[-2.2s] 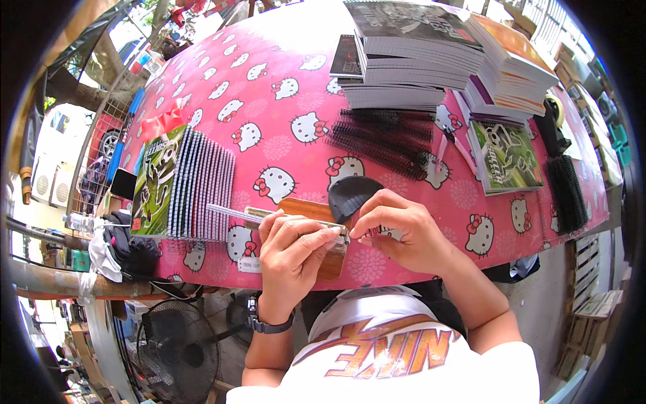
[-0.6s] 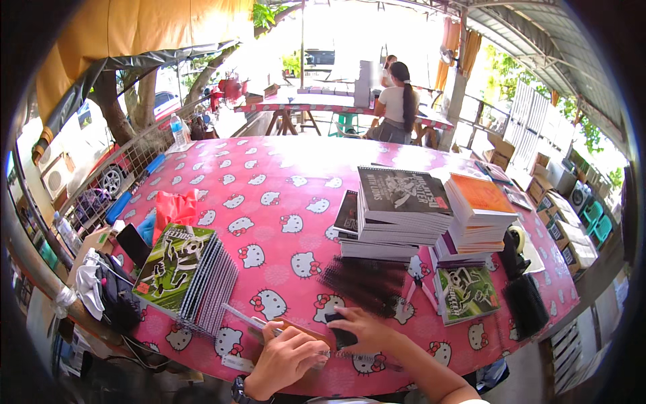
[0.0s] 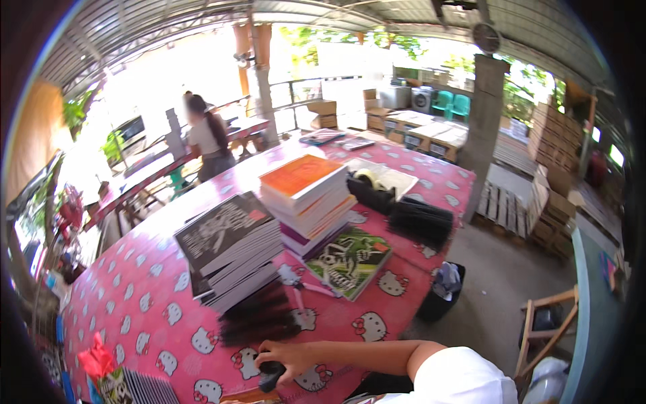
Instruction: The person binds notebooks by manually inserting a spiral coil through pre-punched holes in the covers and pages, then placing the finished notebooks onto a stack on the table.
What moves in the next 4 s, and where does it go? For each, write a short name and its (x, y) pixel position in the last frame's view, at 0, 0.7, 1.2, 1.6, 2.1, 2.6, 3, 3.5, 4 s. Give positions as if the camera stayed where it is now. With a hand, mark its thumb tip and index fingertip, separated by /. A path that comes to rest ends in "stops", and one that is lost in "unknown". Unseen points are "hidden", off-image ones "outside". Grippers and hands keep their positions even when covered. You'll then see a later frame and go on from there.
black rubber coil-spinning pad: (270, 375) (250, 388) (238, 388) (230, 391) (220, 392) (221, 385) (211, 394) (208, 386) (223, 385)
black spiral coil: hidden hidden (280, 390) (274, 390) (243, 397) (250, 392) (244, 396) (249, 390) (256, 403)
left hand: outside/(254, 402) outside outside/(219, 403) outside/(185, 392) outside/(169, 403) outside/(184, 399) outside/(189, 396) outside/(191, 398) outside/(200, 400)
right hand: (279, 387)/(255, 365) (256, 403)/(245, 387) (245, 396)/(236, 379) (238, 398)/(233, 383) (225, 401)/(221, 384) (225, 389)/(224, 381) (213, 392)/(215, 390) (210, 390)/(207, 380) outside/(204, 389)

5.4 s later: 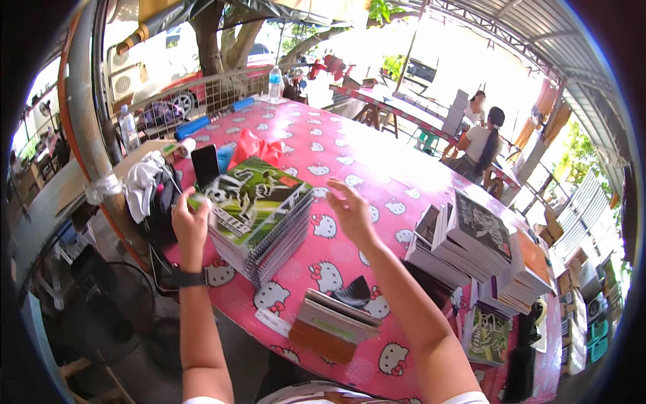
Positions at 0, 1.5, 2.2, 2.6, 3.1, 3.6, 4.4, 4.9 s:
green soccer notebook: (489, 335) (402, 298) (335, 318) (332, 310) (350, 311) (318, 296) stops
black spiral coil: hidden hidden hidden hidden (415, 309) (424, 330) (403, 340) (413, 359)
left hand: (206, 202)/(190, 188) (405, 336)/(413, 311) (316, 305)/(311, 285) (290, 278)/(290, 269) (305, 266)/(297, 241) (382, 335)/(386, 317) (368, 332)/(374, 325) (376, 345)/(381, 334)
right hand: (327, 194)/(328, 182) (408, 347)/(417, 320) (389, 343)/(396, 333) (389, 314)/(391, 307) (396, 307)/(398, 302) (408, 339)/(405, 321) (387, 342)/(386, 334) (358, 302)/(366, 277)

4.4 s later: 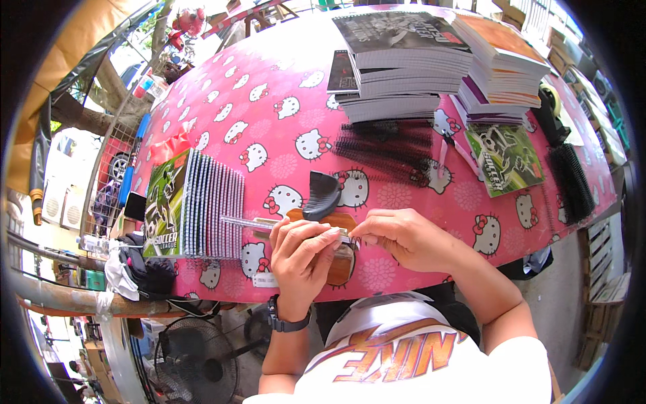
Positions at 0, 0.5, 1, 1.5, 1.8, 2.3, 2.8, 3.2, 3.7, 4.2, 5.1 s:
black rubber coil-spinning pad: (322, 195) (322, 191) (325, 185) (367, 216) (371, 203) (365, 220) (352, 222) (329, 212) (323, 208) (310, 203) (279, 189)
green soccer notebook: (278, 228) (272, 229) (264, 232) (265, 232) (264, 233) (289, 233) (289, 233) (285, 233) (282, 235) (277, 235) (304, 229)
black spiral coil: (368, 239) (398, 258) (398, 258) (409, 256) (408, 239) (374, 264) (383, 252) (343, 246) (335, 240) (315, 244) (311, 232)
left hand: (337, 241)/(334, 232) (358, 250)/(353, 236) (358, 246)/(356, 236) (350, 242)/(348, 233) (355, 244)/(351, 236) (330, 241)/(316, 227) (325, 243)/(303, 213) (306, 241)/(273, 208) (307, 242)/(272, 205) (260, 223)/(205, 212) (257, 218)/(252, 203)
right hand: (365, 241)/(357, 233) (327, 204)/(317, 173) (329, 202)/(320, 166) (391, 209)/(356, 207) (395, 202)/(362, 199) (395, 221)/(354, 222) (355, 226)/(335, 215) (334, 218)/(322, 201) (319, 216)/(316, 192) (308, 220)/(301, 202) (279, 186)/(283, 184)

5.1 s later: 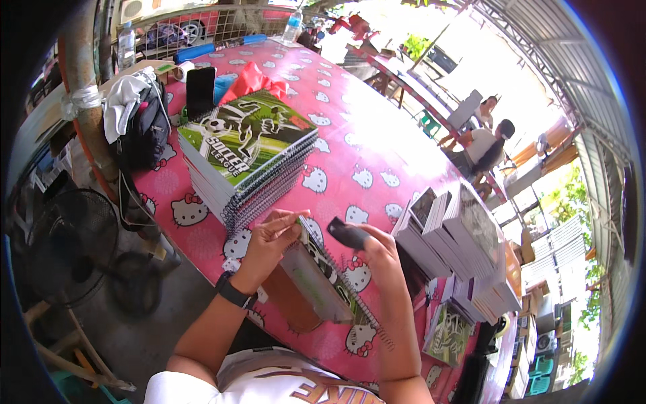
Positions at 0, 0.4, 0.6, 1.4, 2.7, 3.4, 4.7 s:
black rubber coil-spinning pad: (347, 234) (325, 228) (347, 265) stops
green soccer notebook: (331, 275) (327, 271) (344, 279) (374, 285) (260, 129) stops
green soccer notebook: (448, 334) (448, 334) (448, 334) (448, 334) (448, 334) (391, 286) (306, 271)
black spiral coil: (349, 286) (340, 275) (351, 278) hidden (286, 154) stops
left hand: (298, 228)/(305, 213) (299, 226)/(306, 210) (317, 232)/(326, 216) (363, 276)/(368, 230) (111, 158)/(112, 138) (404, 327)/(400, 300) (283, 206)/(291, 200)
right hand: (358, 237)/(344, 231) (331, 236)/(328, 227) (345, 252)/(356, 226) (404, 253)/(406, 247) (417, 249)/(416, 256) (394, 332)/(406, 309) (353, 291)/(361, 278)

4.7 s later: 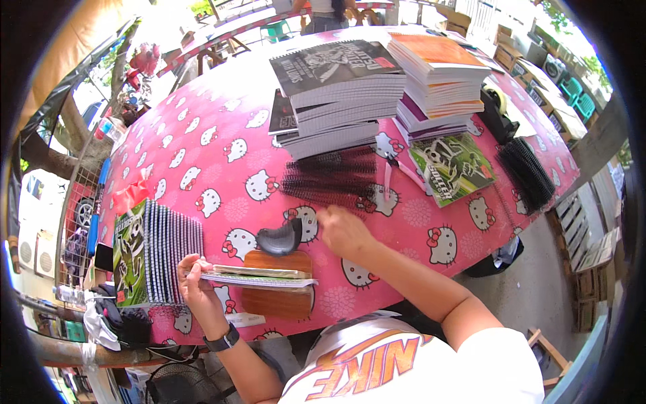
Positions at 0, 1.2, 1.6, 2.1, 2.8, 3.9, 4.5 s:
black rubber coil-spinning pad: (281, 237) (281, 237) (281, 237) (276, 238) (286, 241) (272, 249) (278, 262)
green soccer notebook: (257, 278) (246, 271) (248, 271) (247, 274) (253, 274) (273, 261) (275, 260)
black spiral coil: (328, 207) (319, 280) (327, 283) (360, 284) (360, 284) (315, 273) (328, 275)
left hand: (193, 265)/(196, 253) (316, 277)/(303, 251) (311, 289)/(286, 255) (305, 286)/(295, 279) (297, 282)/(287, 276) (284, 276)/(250, 254) (284, 277)/(243, 246)
right hand: (326, 234)/(320, 218) (327, 278)/(314, 273) (314, 283)/(300, 261) (293, 244)/(286, 225) (288, 260)/(285, 227) (293, 256)/(290, 237) (284, 256)/(283, 243)

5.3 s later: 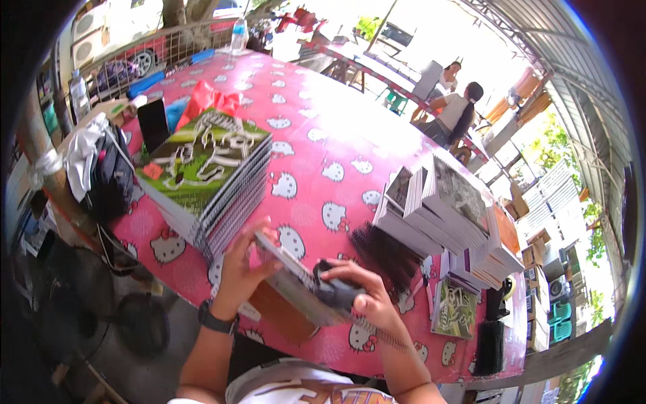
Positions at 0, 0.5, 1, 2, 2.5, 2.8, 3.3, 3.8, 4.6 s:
black rubber coil-spinning pad: (336, 289) (325, 284) (332, 268) (331, 262) (303, 245) (333, 262) (344, 273) stops
green soccer notebook: (303, 278) (283, 272) (288, 278) (319, 288) (318, 284) (338, 301) (367, 329) (273, 201) (230, 154)
black spiral coil: (358, 321) hidden hidden (340, 301) (328, 285) (356, 303) (392, 342) (340, 281) (255, 173)
left hand: (279, 263)/(263, 220) (269, 275)/(265, 261) (275, 282)/(270, 261) (280, 251)/(281, 230) (279, 251)/(282, 232) (310, 265)/(315, 247) (361, 306)/(353, 296) (203, 171)/(178, 136) (192, 200)/(190, 178)
right hand: (359, 308)/(327, 277) (351, 326)/(320, 302) (393, 331)/(327, 294) (334, 268)/(316, 253) (316, 249)/(309, 240) (343, 276)/(348, 250) (361, 312)/(375, 305) (448, 274)/(461, 253) (446, 305)/(450, 293)

